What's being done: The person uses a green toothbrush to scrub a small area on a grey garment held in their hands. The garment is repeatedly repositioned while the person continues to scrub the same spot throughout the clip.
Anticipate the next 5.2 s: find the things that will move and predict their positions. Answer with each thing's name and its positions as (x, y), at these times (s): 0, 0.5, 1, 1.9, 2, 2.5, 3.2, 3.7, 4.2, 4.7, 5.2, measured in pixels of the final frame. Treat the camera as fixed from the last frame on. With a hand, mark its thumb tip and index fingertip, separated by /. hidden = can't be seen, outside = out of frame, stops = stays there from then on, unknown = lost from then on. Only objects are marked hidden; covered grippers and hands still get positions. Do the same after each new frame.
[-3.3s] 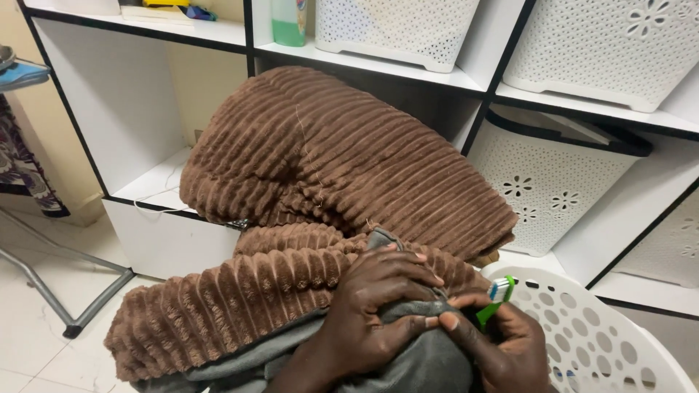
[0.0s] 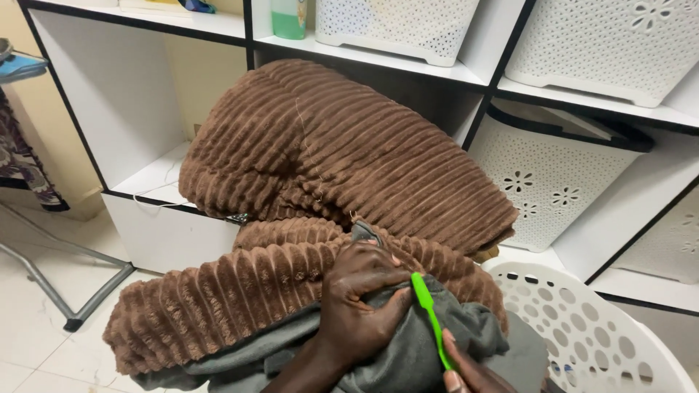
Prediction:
green toothbrush: (435, 324) (432, 329) (432, 329) (449, 317) (436, 322) (434, 324) (431, 328) (431, 327) (436, 325) (436, 322) (440, 316)
right hand: (453, 368)/(453, 328) (447, 366)/(445, 332) (441, 366)/(444, 336) (450, 359)/(450, 328) (448, 362)/(446, 336) (445, 364)/(443, 333) (445, 369)/(445, 340) (445, 366)/(446, 340) (448, 364)/(450, 337) (449, 359)/(451, 334) (467, 356)/(456, 319)

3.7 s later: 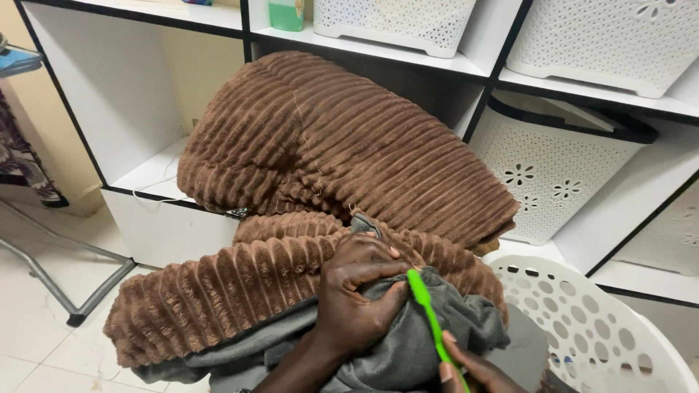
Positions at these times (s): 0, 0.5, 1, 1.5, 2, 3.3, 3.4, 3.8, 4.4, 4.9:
green toothbrush: (433, 321) (438, 318) (438, 316) (442, 310) (464, 280) (455, 293) (460, 280) (444, 291) (453, 284) (447, 280)
right hand: (447, 359)/(448, 333) (450, 357)/(451, 331) (450, 353)/(453, 327) (469, 349)/(458, 313) (483, 304)/(482, 287) (477, 300)/(474, 287) (481, 298)/(477, 283) (466, 300)/(466, 286) (472, 294)/(473, 280) (464, 289)/(467, 269)

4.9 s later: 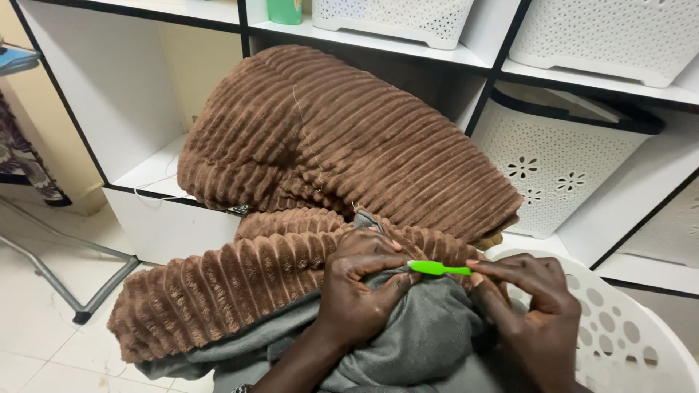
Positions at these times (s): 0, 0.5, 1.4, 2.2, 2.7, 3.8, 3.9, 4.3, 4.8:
green toothbrush: (458, 271) (469, 273) (468, 269) (450, 271) (460, 271) (460, 269) (481, 266) (474, 267) (453, 268)
right hand: (476, 280)/(478, 260) (484, 279)/(485, 260) (478, 275)/(480, 256) (468, 277)/(469, 258) (471, 275)/(471, 260) (473, 275)/(472, 261) (500, 273)/(494, 261) (480, 283)/(477, 264) (459, 283)/(463, 260)

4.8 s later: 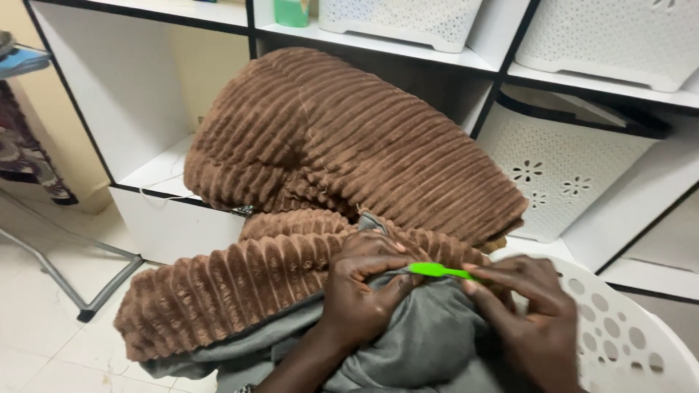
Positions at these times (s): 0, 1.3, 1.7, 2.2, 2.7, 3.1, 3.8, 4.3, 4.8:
green toothbrush: (458, 273) (473, 276) (477, 275) (462, 274) (451, 279) (468, 274) (468, 272) (473, 270) (458, 266)
right hand: (464, 288)/(468, 265) (484, 293)/(485, 272) (488, 293)/(489, 269) (471, 287)/(475, 265) (463, 291)/(468, 266) (479, 290)/(484, 262) (479, 288)/(476, 266) (489, 288)/(484, 270) (473, 284)/(472, 259)

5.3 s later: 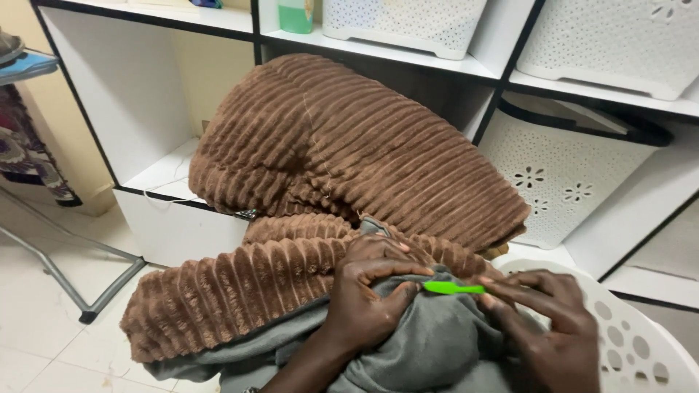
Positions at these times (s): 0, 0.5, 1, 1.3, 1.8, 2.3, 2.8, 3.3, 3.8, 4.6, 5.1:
green toothbrush: (471, 289) (491, 285) (482, 281) (482, 276) (478, 302) (498, 274) (494, 267) (471, 294) (500, 275) (501, 278) (474, 305)
left hand: (419, 277)/(430, 270) (431, 280)/(432, 266) (445, 293)/(433, 266) (441, 291)/(432, 272) (440, 293)/(435, 256) (453, 311)/(424, 237) (446, 316)/(430, 249) (444, 317)/(434, 259) (448, 313)/(426, 271) (443, 298)/(422, 270) (453, 312)/(438, 262)
right hand: (484, 301)/(489, 277) (501, 299)/(505, 274) (506, 292)/(493, 279) (497, 295)/(490, 277) (489, 310)/(492, 291) (512, 296)/(513, 275) (506, 294)/(512, 271) (495, 305)/(503, 284) (513, 297)/(524, 274) (510, 300)/(520, 276) (510, 339)/(503, 310)

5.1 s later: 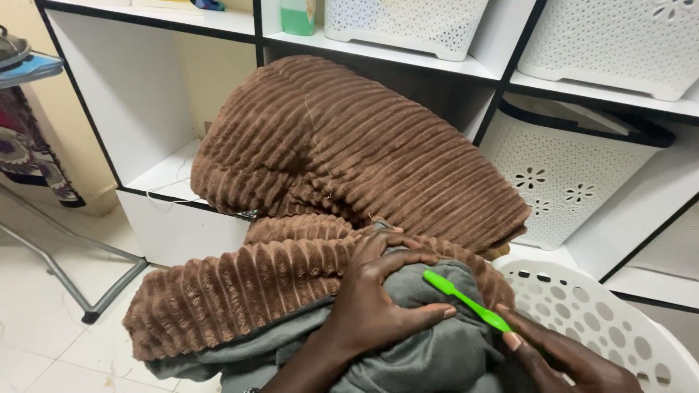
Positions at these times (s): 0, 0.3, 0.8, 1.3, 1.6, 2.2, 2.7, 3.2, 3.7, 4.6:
green toothbrush: (472, 305) (471, 308) (485, 298) (487, 283) (487, 283) (482, 287) (485, 288) (477, 289) (492, 290) (491, 287)
left hand: (450, 312)/(435, 262) (448, 309)/(435, 261) (442, 299)/(432, 267) (434, 286)/(427, 270) (434, 283)/(428, 268) (437, 291)/(432, 270) stops
right hand: (507, 339)/(500, 309) (509, 336)/(503, 304) (506, 320)/(515, 288) (504, 307)/(513, 281) (503, 303)/(513, 280) (497, 307)/(506, 281) (502, 308)/(507, 284) (498, 312)/(504, 292) (513, 309)/(525, 283) (510, 305)/(516, 285)

